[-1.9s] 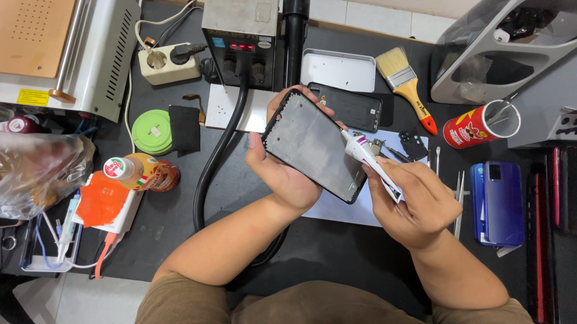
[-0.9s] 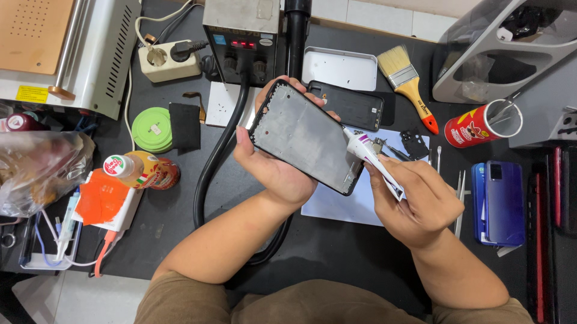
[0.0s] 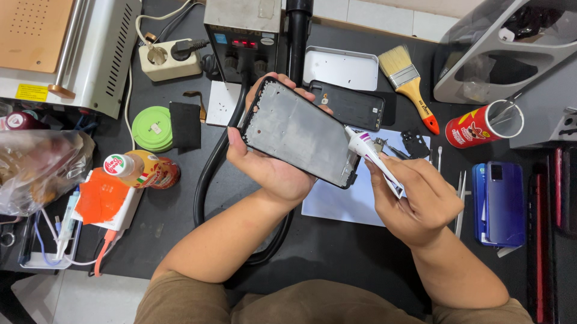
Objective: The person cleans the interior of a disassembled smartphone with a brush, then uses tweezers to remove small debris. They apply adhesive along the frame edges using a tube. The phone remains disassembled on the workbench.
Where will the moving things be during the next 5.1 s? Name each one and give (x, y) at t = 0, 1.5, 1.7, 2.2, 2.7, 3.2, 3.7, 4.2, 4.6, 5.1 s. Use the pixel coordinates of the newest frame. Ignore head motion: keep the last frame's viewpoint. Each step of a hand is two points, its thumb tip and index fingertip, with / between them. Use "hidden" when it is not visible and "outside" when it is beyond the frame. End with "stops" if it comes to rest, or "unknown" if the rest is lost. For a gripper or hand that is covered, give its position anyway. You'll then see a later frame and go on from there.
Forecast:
black phone frame with grey metal interior: (300, 132) (289, 125) (289, 124) (286, 123) (286, 123) (283, 122) (254, 101) (252, 105) (259, 109) (257, 109)
white and purple adhesive tube: (374, 159) (374, 157) (374, 157) (376, 154) (377, 153) (376, 155) (449, 155) (369, 185) (356, 190) (359, 187)
left hand: (225, 128)/(278, 82) (210, 128)/(260, 75) (209, 130)/(258, 75) (206, 133)/(252, 74) (207, 135)/(252, 77) (203, 135)/(250, 79) (161, 94)/(250, 52) (156, 112)/(248, 57) (165, 115)/(251, 55) (167, 116)/(249, 55)
right hand: (371, 162)/(385, 157) (372, 157)/(384, 152) (371, 157)/(384, 152) (371, 155)/(383, 149) (372, 155)/(386, 148) (370, 156)/(384, 150) (436, 160)/(443, 148) (361, 186)/(369, 177) (350, 192)/(356, 181) (352, 188)/(360, 180)

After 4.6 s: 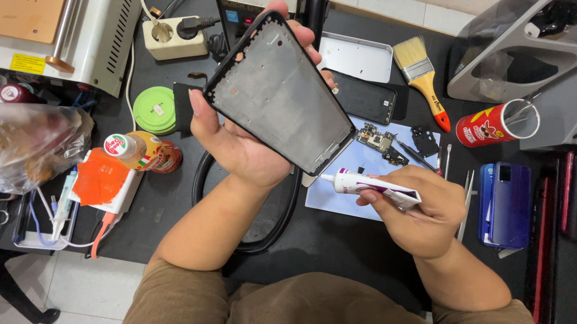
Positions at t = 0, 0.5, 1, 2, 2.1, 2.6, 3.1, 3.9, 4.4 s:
white and purple adhesive tube: (371, 187) (375, 184) (378, 180) (387, 174) (387, 174) (393, 170) (396, 167) (402, 162) (406, 158)
left hand: (182, 94)/(275, 36) (183, 95)/(273, 36) (183, 95)/(276, 39) (187, 96)/(278, 38) (188, 96)/(278, 38) (188, 95)/(279, 40) (187, 97)/(280, 41) (195, 97)/(284, 43) (194, 97)/(284, 43)
right hand: (365, 189)/(373, 177) (367, 184)/(376, 177) (370, 181)/(378, 175) (378, 174)/(386, 169) (378, 173)/(386, 168) (383, 169)/(391, 168) (387, 165)/(395, 165) (393, 160)/(399, 160) (395, 156)/(401, 162)

